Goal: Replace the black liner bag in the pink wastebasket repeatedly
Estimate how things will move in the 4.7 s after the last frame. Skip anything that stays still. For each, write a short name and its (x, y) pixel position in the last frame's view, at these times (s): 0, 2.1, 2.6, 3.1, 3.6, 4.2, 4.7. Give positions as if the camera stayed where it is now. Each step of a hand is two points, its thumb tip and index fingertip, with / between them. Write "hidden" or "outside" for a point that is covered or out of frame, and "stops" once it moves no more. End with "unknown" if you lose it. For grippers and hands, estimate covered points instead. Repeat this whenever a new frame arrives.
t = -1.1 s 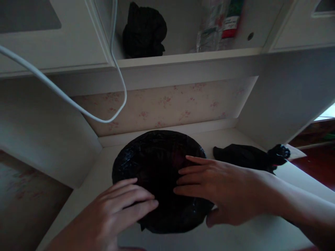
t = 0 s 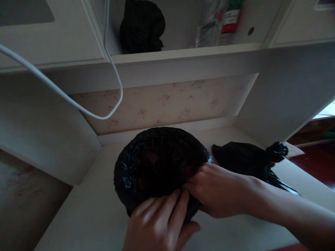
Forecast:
empty black liner bag: (163, 178) (162, 177) (163, 177) (163, 178) (161, 179) (161, 182) (159, 184)
left hand: (194, 224)/(185, 196) (161, 208)/(168, 200) (160, 206)/(161, 197) (127, 143)/(131, 140) (154, 135)/(154, 135) (140, 140)/(140, 137) (148, 205)/(150, 214)
right hand: (195, 198)/(194, 196) (194, 199)/(192, 195) (193, 210)/(185, 191) (183, 132)/(180, 127) (164, 136)/(167, 134) (179, 137)/(179, 137) (197, 166)/(199, 174)

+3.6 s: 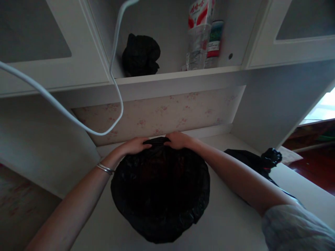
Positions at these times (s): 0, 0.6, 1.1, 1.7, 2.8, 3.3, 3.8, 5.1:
pink plastic wastebasket: (161, 187) (161, 188) (160, 189) (157, 186) (171, 185) (174, 188) (176, 187) (174, 185)
empty black liner bag: (161, 190) (161, 193) (159, 193) (157, 187) (172, 190) (175, 191) (176, 190) (179, 185)
left hand: (153, 145)/(154, 144) (140, 150)/(140, 147) (148, 213)/(150, 224) (155, 222)/(161, 210) (154, 204)/(149, 195) (154, 208)/(149, 200) (136, 210)/(123, 198) (130, 226)/(136, 218)
right hand: (164, 146)/(166, 143) (177, 146)/(178, 146) (194, 173)/(197, 183) (193, 203)/(182, 200) unknown

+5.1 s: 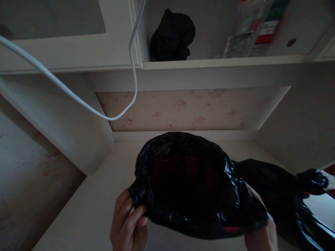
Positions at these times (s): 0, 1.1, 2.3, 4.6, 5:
pink plastic wastebasket: (188, 185) (188, 185) (196, 167) (200, 179) (199, 198)
empty black liner bag: (193, 187) (193, 155) hidden (142, 152) (142, 152)
black liner bag with trash: (285, 199) (285, 199) (285, 199) (254, 118) (192, 150)
left hand: (140, 216)/(146, 209) (148, 165)/(140, 151) unknown
right hand: (246, 206)/(234, 183) (234, 141)/(230, 144) (230, 174)/(227, 182) (289, 70)/(320, 48) (223, 141)/(214, 124)

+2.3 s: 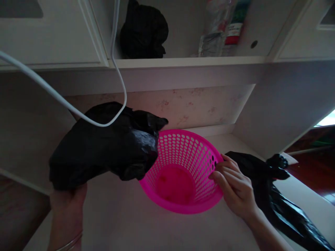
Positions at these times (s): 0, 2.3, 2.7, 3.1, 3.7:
pink plastic wastebasket: (181, 172) (185, 185) (185, 208) (191, 199) (191, 222)
black liner bag with trash: (267, 190) (228, 117) (171, 161) (195, 182) (202, 187)
right hand: (214, 173)/(212, 181) (255, 69)/(277, 49) (204, 143)/(193, 126) (198, 167)/(191, 170) (224, 189)/(193, 162)

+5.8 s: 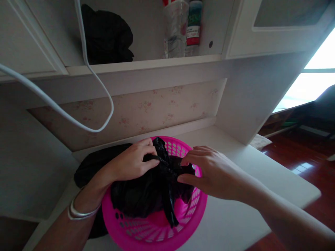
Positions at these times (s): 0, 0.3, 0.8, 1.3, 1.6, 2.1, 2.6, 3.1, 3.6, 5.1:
black liner bag with trash: (154, 185) (153, 187) (151, 186) (151, 183) (153, 179) (160, 189) (156, 188) (152, 184) (153, 178) (160, 184)
left hand: (159, 161)/(157, 163) (159, 164)/(157, 166) (162, 164)/(168, 165) (155, 158)/(161, 156) (153, 154)/(156, 151) (160, 158)/(157, 162) (160, 166)/(169, 165) (148, 163)/(158, 168) (141, 161)/(149, 163) (140, 175)/(152, 172)
right hand: (178, 176)/(181, 170) (174, 174)/(177, 176) (172, 162)/(169, 160) (173, 174)/(172, 167) (185, 154)/(179, 156) (191, 163)/(172, 170) (188, 164)/(178, 170) (176, 162)/(169, 159) (176, 155)/(169, 156) (171, 163)/(170, 166)

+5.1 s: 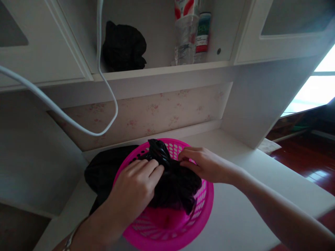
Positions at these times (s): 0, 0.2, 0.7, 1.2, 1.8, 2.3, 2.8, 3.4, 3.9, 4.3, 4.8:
pink plastic wastebasket: (165, 209) (165, 209) (165, 209) (165, 209) (165, 209) (165, 209) (165, 209) (165, 209) (171, 184) (174, 188) (179, 194)
black liner bag with trash: (172, 181) (167, 176) (150, 198) (164, 184) (173, 181) (181, 224) (167, 209) (171, 198) (172, 191) (175, 194) (180, 198)
left hand: (153, 172)/(164, 170) (137, 155)/(139, 154) (120, 134)/(116, 132) (116, 160)/(106, 159) (139, 177)/(158, 163) unknown
right hand: (181, 162)/(180, 165) (188, 157)/(183, 157) (179, 246)/(168, 222) (200, 144)/(203, 163) (210, 165)/(212, 174) (236, 216)/(203, 165) (209, 185)/(196, 155) (186, 144)/(184, 142) (181, 147)/(179, 149) unknown

